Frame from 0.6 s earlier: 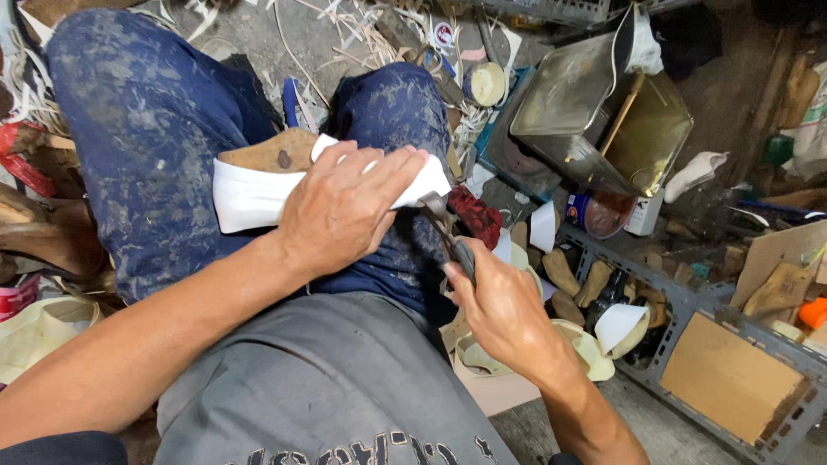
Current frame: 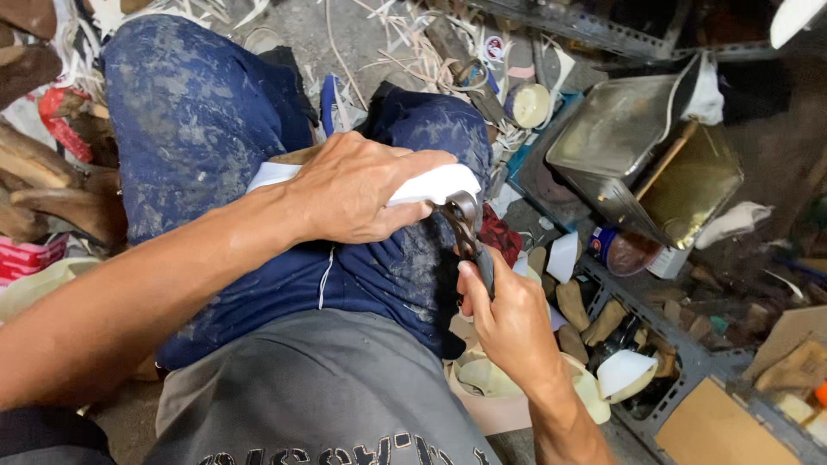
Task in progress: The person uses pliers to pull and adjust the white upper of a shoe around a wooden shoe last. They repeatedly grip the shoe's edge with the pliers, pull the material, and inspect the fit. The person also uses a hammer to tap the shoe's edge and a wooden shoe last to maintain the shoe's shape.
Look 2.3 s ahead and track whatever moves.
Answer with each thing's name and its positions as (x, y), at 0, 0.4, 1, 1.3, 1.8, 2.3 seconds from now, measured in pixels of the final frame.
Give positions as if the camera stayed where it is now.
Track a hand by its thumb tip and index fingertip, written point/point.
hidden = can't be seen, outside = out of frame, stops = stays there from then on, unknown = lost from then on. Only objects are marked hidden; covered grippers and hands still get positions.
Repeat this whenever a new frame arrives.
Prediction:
metal lasting pliers: (472, 242) (461, 234) (461, 239) (452, 247) (453, 256) (467, 278)
left hand: (419, 210)/(450, 165) (416, 201)/(448, 156) (419, 205)/(451, 158) (418, 216)/(459, 162) (443, 238)/(438, 195) (457, 203)/(428, 191)
right hand: (469, 270)/(460, 278) (457, 253)/(448, 266) (455, 260)/(453, 273) (447, 266)/(439, 269) (447, 269)/(443, 278) (460, 305)/(465, 265)

